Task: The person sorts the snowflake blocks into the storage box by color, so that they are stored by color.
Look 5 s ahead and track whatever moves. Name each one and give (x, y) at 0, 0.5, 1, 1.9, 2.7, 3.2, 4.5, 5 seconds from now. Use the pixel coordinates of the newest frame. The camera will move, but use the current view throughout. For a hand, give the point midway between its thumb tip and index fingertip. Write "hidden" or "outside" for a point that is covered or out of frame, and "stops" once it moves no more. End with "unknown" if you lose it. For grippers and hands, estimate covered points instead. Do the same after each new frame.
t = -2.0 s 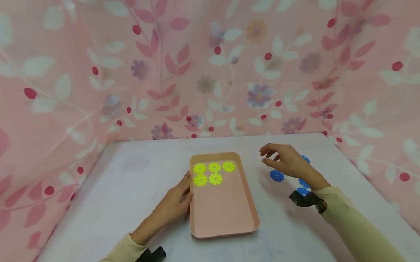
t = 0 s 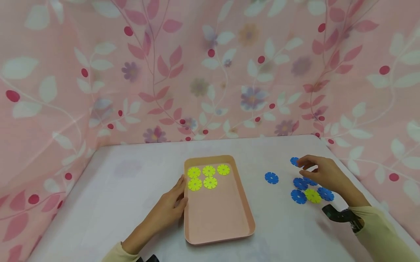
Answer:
yellow snowflake block: (313, 196) (313, 196) (313, 196) (310, 193) (311, 193) (312, 190) (281, 171) (265, 166)
right hand: (298, 171) (305, 181) (308, 190) (306, 194) (308, 198) (308, 194) (279, 176) (263, 169)

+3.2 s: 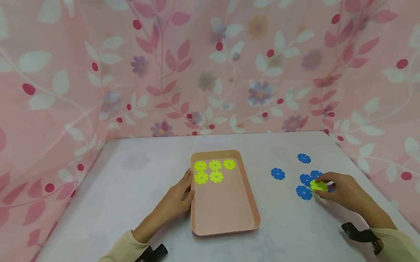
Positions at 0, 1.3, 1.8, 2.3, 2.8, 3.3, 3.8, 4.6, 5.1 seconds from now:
yellow snowflake block: (319, 186) (287, 167) (271, 161) (265, 159) (254, 161) (245, 163) (239, 166) (233, 170) (233, 174)
right hand: (315, 191) (286, 171) (269, 165) (263, 163) (252, 164) (242, 166) (236, 169) (231, 173) (229, 177)

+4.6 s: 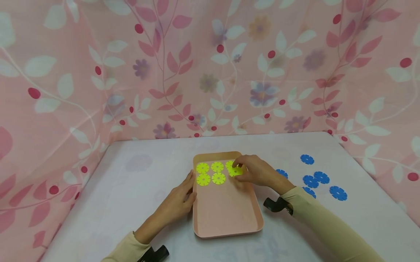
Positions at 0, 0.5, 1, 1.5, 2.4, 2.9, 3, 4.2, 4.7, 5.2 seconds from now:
right hand: (233, 175) (232, 179) (231, 180) (233, 178) (272, 161) (286, 162) (285, 165) (279, 177) (281, 180) (282, 176)

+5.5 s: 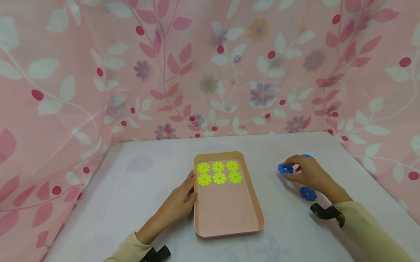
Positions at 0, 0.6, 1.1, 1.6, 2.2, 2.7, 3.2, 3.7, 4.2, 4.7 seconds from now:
blue snowflake block: (285, 168) (282, 164) (273, 160) (265, 159) (255, 160) (245, 162) (239, 164) (231, 168) (219, 176) (211, 184)
right hand: (283, 173) (280, 168) (272, 164) (263, 162) (253, 162) (243, 164) (236, 166) (228, 171) (216, 179) (209, 187)

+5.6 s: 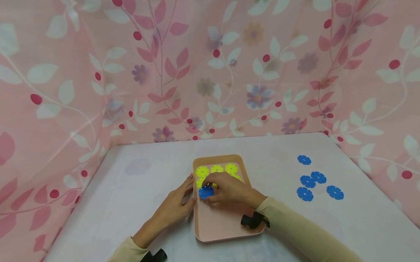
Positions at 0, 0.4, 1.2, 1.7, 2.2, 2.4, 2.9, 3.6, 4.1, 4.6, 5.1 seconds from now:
blue snowflake block: (206, 193) (206, 194) (206, 199) (208, 213) (212, 217) (209, 223) (207, 230) stops
right hand: (202, 195) (202, 197) (202, 201) (204, 215) (209, 220) (206, 228) (203, 235) (218, 215) (252, 183) (275, 173) (296, 167)

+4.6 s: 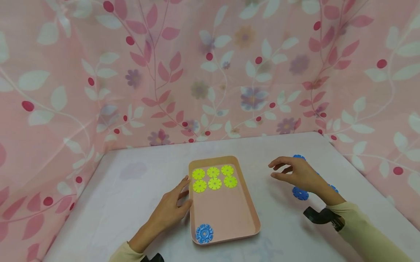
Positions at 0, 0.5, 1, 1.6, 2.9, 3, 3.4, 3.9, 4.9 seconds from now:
blue snowflake block: (313, 176) (313, 176) (313, 176) (313, 176) (313, 176) (314, 178) (315, 177) (314, 177) (305, 166)
right hand: (270, 173) (291, 167) (302, 168) (315, 173) (315, 180) (316, 182) (314, 180) (313, 181) (305, 169)

